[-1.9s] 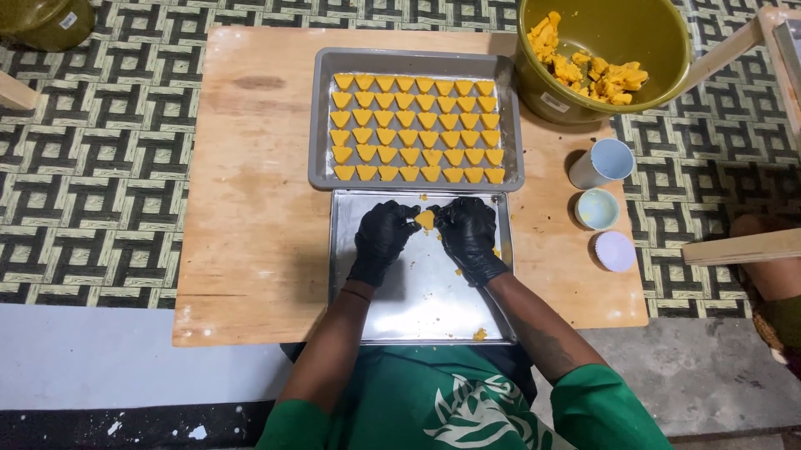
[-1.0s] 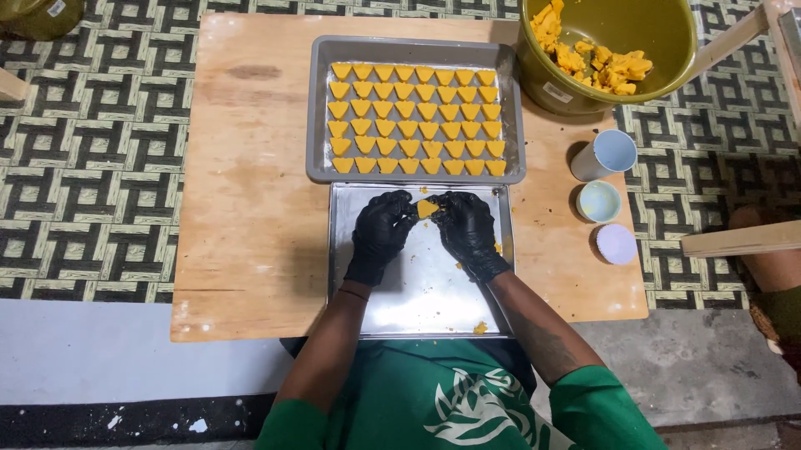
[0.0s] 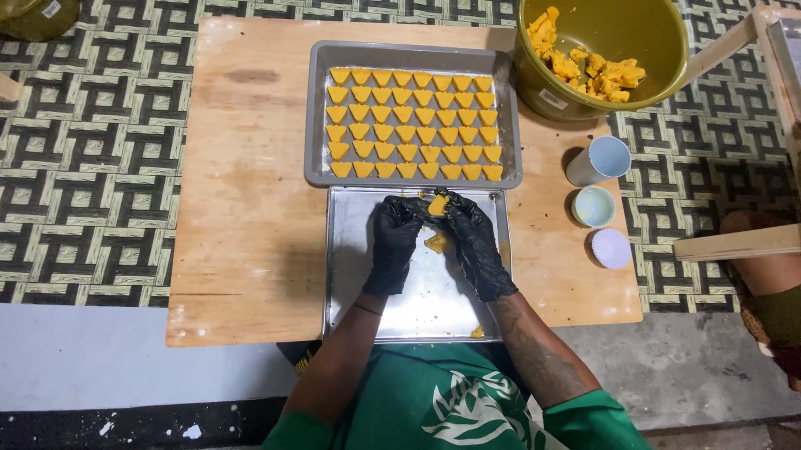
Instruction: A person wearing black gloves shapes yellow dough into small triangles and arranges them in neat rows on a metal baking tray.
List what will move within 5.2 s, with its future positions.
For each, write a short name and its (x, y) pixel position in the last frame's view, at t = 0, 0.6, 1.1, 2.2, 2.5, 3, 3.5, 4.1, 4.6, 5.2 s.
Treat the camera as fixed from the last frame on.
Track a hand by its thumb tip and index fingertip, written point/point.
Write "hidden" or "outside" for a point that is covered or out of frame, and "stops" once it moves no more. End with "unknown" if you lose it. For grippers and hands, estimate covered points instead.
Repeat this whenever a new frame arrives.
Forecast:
triangular metal cookie cutter: (436, 206) (439, 217) (439, 221) (436, 224) (436, 224) (408, 218) (375, 211) (304, 221) stops
yellow dough triangle: (438, 205) (439, 217) (441, 224) (439, 225) (437, 225) (432, 229) (431, 222) (339, 213) (344, 209) (346, 203)
left hand: (421, 213)/(407, 205) (450, 226)/(433, 193) (458, 230)/(440, 184) (451, 230)/(437, 189) (455, 230)/(441, 187) (457, 229)/(444, 188) (402, 213)/(375, 178) (326, 211)/(260, 204) (317, 208)/(258, 201) (318, 208)/(263, 201)
right hand: (448, 204)/(446, 193) (456, 211)/(459, 187) (443, 216)/(448, 192) (439, 219)/(442, 200) (442, 217)/(443, 198) (441, 216)/(443, 199) (424, 227)/(433, 201) (339, 220)/(335, 203) (355, 255)/(351, 232) (335, 249)/(337, 213)

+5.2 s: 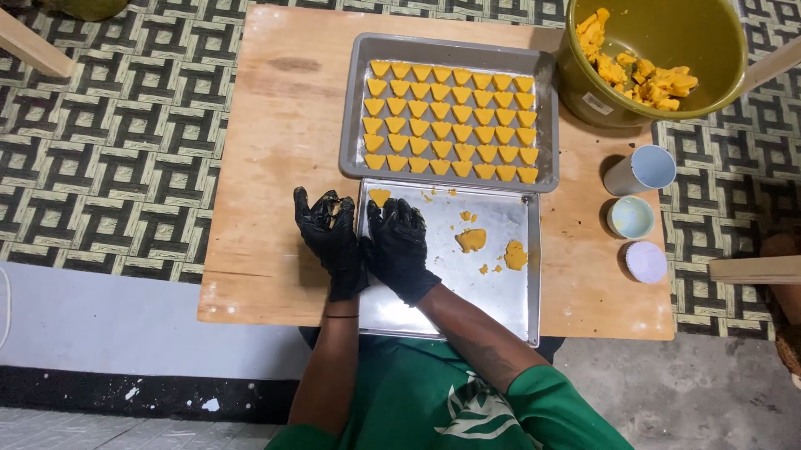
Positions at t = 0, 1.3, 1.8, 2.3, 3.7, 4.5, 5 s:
triangular metal cookie cutter: (334, 215) (435, 226) (435, 231) (434, 235) (444, 244) hidden hidden
small lump of yellow dough: (471, 239) (479, 235) (493, 233) (496, 242) (495, 241) (475, 239) (464, 238)
left hand: (352, 199)/(300, 189) (454, 250)/(426, 188) (442, 251)/(428, 202) (437, 261)/(425, 204) (446, 267)/(451, 223) (451, 256)/(449, 243) (452, 257)/(450, 242)
right hand: (364, 241)/(369, 206) (473, 241)/(476, 227) (484, 219)/(478, 213) (493, 208)/(477, 211) (496, 217)/(493, 215) (458, 235)/(460, 228) (461, 229)/(466, 224)

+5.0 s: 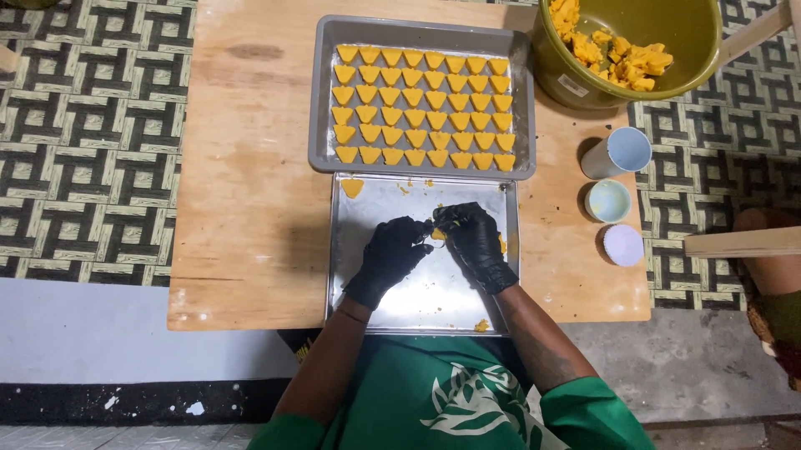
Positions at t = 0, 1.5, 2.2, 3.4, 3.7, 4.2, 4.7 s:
left hand: (430, 249)/(428, 234) (438, 257)/(437, 225) (433, 255)/(425, 243) (440, 251)/(441, 229) (440, 261)/(445, 228) (441, 238)/(433, 219) (434, 226)/(432, 215)
right hand: (438, 220)/(443, 216) (436, 238)/(444, 207) (457, 237)/(461, 223) (458, 218)/(455, 221) (454, 231)/(455, 222) (446, 223)/(445, 222) (441, 262)/(443, 221)

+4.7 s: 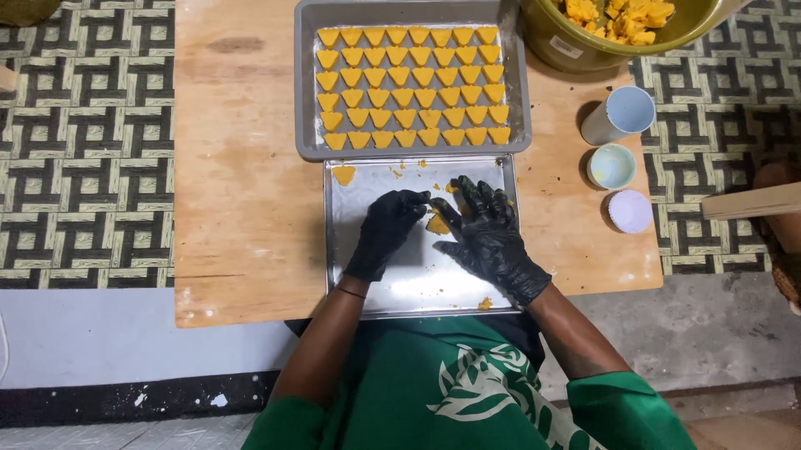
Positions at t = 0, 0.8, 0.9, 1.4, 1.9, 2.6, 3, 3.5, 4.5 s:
left hand: (428, 207)/(425, 196) (414, 209)/(415, 196) (410, 211)/(413, 196) (411, 210)/(413, 197) (412, 210)/(413, 195) (439, 233)/(430, 206) (427, 214)/(419, 218) (413, 217)/(408, 218) (414, 219)/(407, 220)
right hand: (435, 242)/(435, 200) (417, 271)/(415, 208) (414, 267)/(410, 210) (417, 271)/(414, 213) (420, 254)/(420, 204) (446, 212)/(446, 198) (425, 234)/(438, 191) (421, 248)/(429, 195) (413, 249)/(417, 197)

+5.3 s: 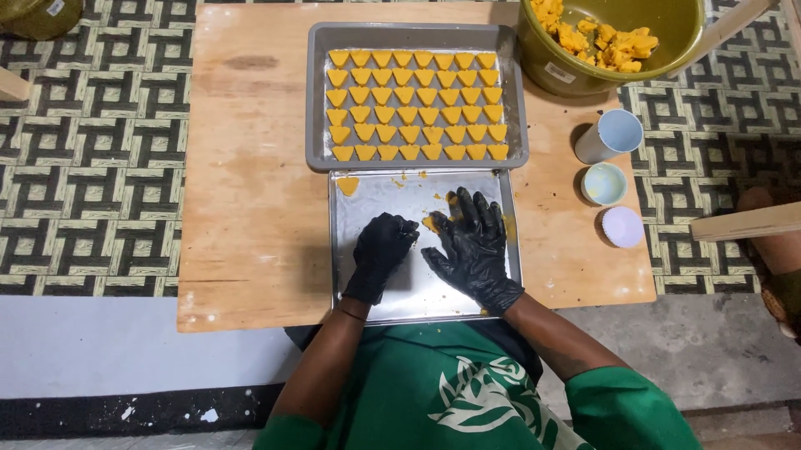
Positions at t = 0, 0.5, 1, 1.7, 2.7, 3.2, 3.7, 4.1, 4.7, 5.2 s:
yellow dough triangle: (429, 222) (429, 222) (429, 222) (425, 222) (425, 221) (426, 211) (433, 207) (436, 212) (444, 213) (440, 224)
left hand: (414, 229)/(408, 231) (412, 228)/(404, 232) (411, 236)/(409, 216) (433, 239)/(425, 191) (422, 228)/(415, 210) (421, 224)/(413, 220) (439, 219)/(418, 176) (445, 225)/(415, 176) (446, 222)/(426, 190) (452, 228)/(437, 188)
right hand: (425, 248)/(432, 212) (416, 260)/(414, 214) (419, 246)/(425, 196) (427, 231)/(439, 221) (425, 233)/(431, 212) (416, 221)/(429, 203) (440, 208)/(448, 194) (454, 207)/(458, 194) (450, 215)/(451, 202) (440, 221)/(438, 203)

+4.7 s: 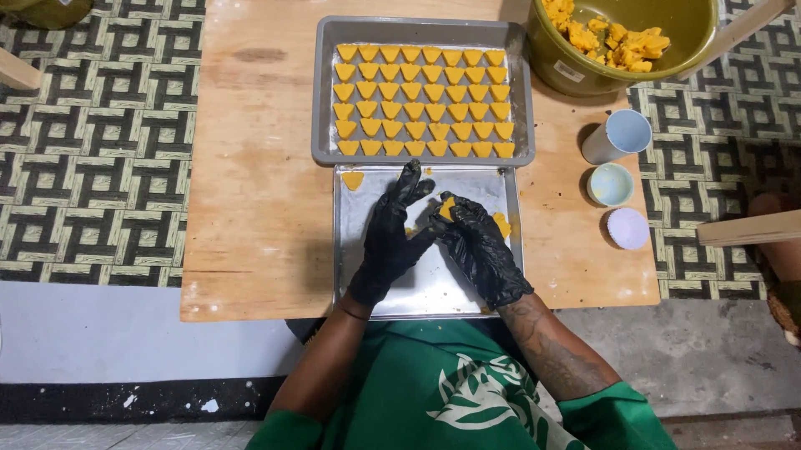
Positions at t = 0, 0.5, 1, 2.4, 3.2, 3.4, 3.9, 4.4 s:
triangular metal cookie cutter: (446, 210) (440, 221) (440, 221) (429, 211) (337, 202) stops
yellow dough triangle: (447, 209) (443, 220) (444, 220) (435, 231) (388, 191) (397, 197) (377, 184) (373, 180)
left hand: (449, 218)/(430, 186) (454, 224)/(441, 184) (456, 226)/(445, 189) (448, 220)/(422, 163) (357, 197)/(336, 183) (354, 198)/(335, 185) (355, 201)/(315, 177) (354, 198)/(315, 174)
right hand: (454, 212)/(454, 199) (443, 217)/(441, 199) (445, 217)/(443, 203) (454, 219)/(444, 212) (403, 206)/(406, 186) (412, 211)/(409, 188) (376, 200)/(389, 196) (370, 194)/(392, 179)

